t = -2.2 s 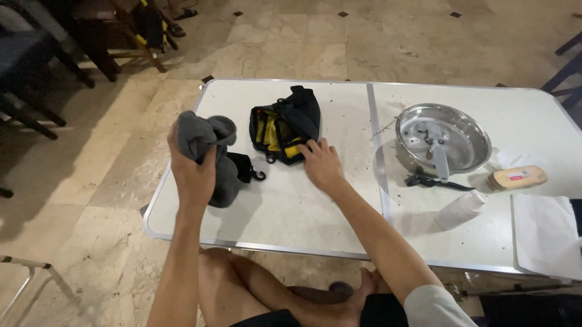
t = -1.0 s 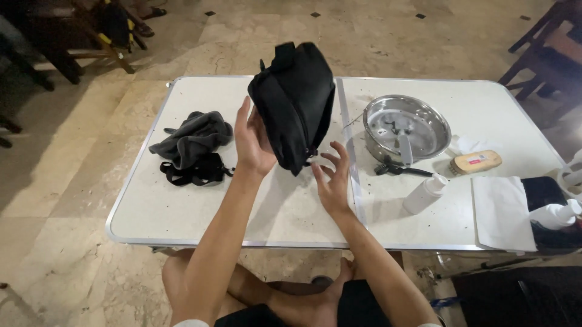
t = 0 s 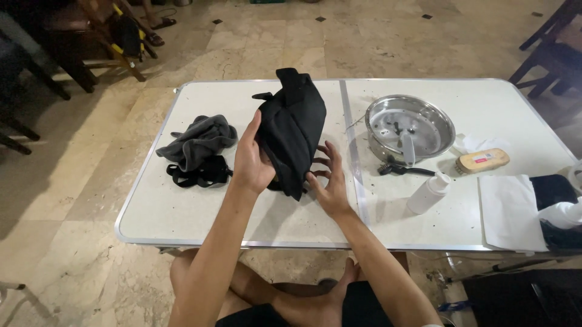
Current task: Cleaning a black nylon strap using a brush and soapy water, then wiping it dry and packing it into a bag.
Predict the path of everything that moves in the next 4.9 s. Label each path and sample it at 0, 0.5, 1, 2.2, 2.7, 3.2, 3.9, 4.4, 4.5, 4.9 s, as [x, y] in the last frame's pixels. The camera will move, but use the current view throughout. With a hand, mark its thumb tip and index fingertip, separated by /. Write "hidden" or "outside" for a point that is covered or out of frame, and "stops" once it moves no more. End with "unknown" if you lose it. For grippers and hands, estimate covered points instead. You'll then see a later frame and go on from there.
black pouch with yellow lining: [293, 132] [281, 136] [266, 154] [285, 170] [296, 190] [292, 187] [291, 183] [294, 176] [288, 172] [294, 168]
left hand: [258, 114]/[279, 110] [300, 144]/[281, 123] [275, 156]/[260, 136] [266, 175]/[268, 155] [290, 168]/[286, 163] [270, 160]/[276, 161] [267, 173]/[282, 171] [291, 184]/[278, 165] [283, 193]/[272, 172] [291, 173]/[290, 150]
right hand: [307, 173]/[329, 141] [303, 178]/[304, 174] [297, 186]/[298, 180] [323, 160]/[311, 151] [331, 161]/[320, 146] [329, 165]/[316, 152] [327, 181]/[329, 163] [320, 195]/[315, 200] [308, 198]/[310, 191] [317, 184]/[323, 179]

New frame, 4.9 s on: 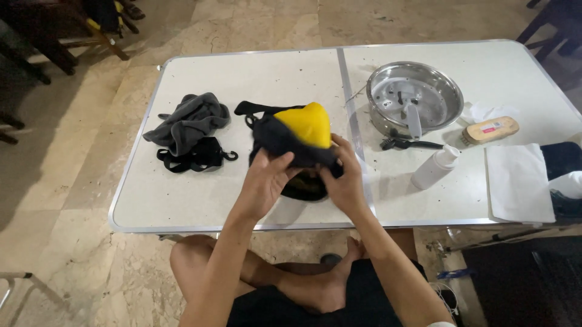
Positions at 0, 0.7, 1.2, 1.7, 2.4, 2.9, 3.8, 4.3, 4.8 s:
black pouch with yellow lining: [295, 147] [311, 147] [309, 158] [308, 163] [290, 166] [288, 168] [278, 175] [284, 181] [288, 181]
left hand: [292, 152]/[289, 127] [308, 178]/[288, 149] [275, 171]/[277, 149] [272, 169]/[270, 151] [267, 159]/[267, 148] [263, 154]/[265, 138] [188, 124]/[188, 123] [279, 116]/[278, 114] [264, 90]/[263, 87]
right hand: [320, 163]/[325, 157] [344, 150]/[348, 144] [337, 155]/[338, 164] [349, 149]/[342, 155] [331, 155]/[326, 153] [325, 157]/[327, 149] [323, 160]/[327, 155] [249, 159]/[257, 142] [268, 154]/[262, 147]

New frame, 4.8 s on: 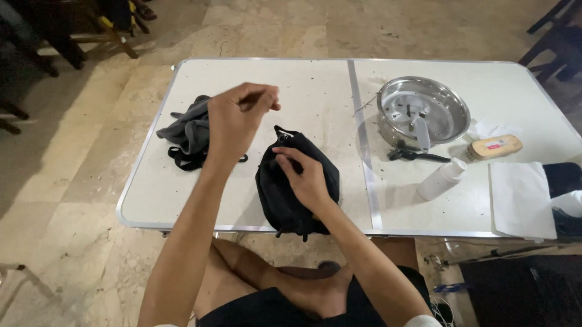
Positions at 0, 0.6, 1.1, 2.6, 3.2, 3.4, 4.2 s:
black pouch with yellow lining: [296, 184] [301, 185] [299, 182] [312, 194] [314, 196] [315, 196] [316, 191]
left hand: [280, 95]/[279, 92] [284, 168]/[285, 152] [279, 173]/[290, 149] [303, 171]/[302, 148] [293, 170]/[299, 153] [291, 171]/[298, 152] [291, 171]/[293, 152]
right hand: [278, 157]/[273, 150] [276, 174]/[289, 152] [283, 188]/[282, 191] [300, 147]/[320, 165] [303, 171]/[324, 190] [299, 170]/[325, 188] [294, 162]/[296, 162]

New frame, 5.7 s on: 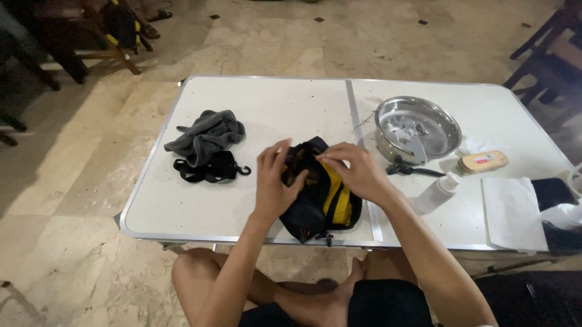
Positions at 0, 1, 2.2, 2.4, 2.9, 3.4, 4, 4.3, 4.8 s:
black pouch with yellow lining: [318, 191] [314, 183] [316, 187] [316, 188] [314, 178] [294, 156] [283, 163] [287, 161] [289, 166]
thin loose thread: hidden [307, 140] [265, 115] [257, 117] stops
left hand: [305, 169]/[290, 139] [291, 133]/[293, 128] [262, 121]/[266, 110] [301, 161]/[295, 153] [326, 178]/[328, 170] [327, 167]/[331, 158] [280, 184]/[289, 175] [264, 185]/[276, 176] [277, 161]/[295, 148]
right hand: [323, 158]/[319, 158] [328, 150]/[327, 147] [347, 170]/[350, 164] [344, 171]/[348, 163] [332, 166]/[333, 162] [309, 196]/[330, 160] [324, 179]/[325, 166] [312, 160]/[318, 151] [297, 173]/[312, 150]

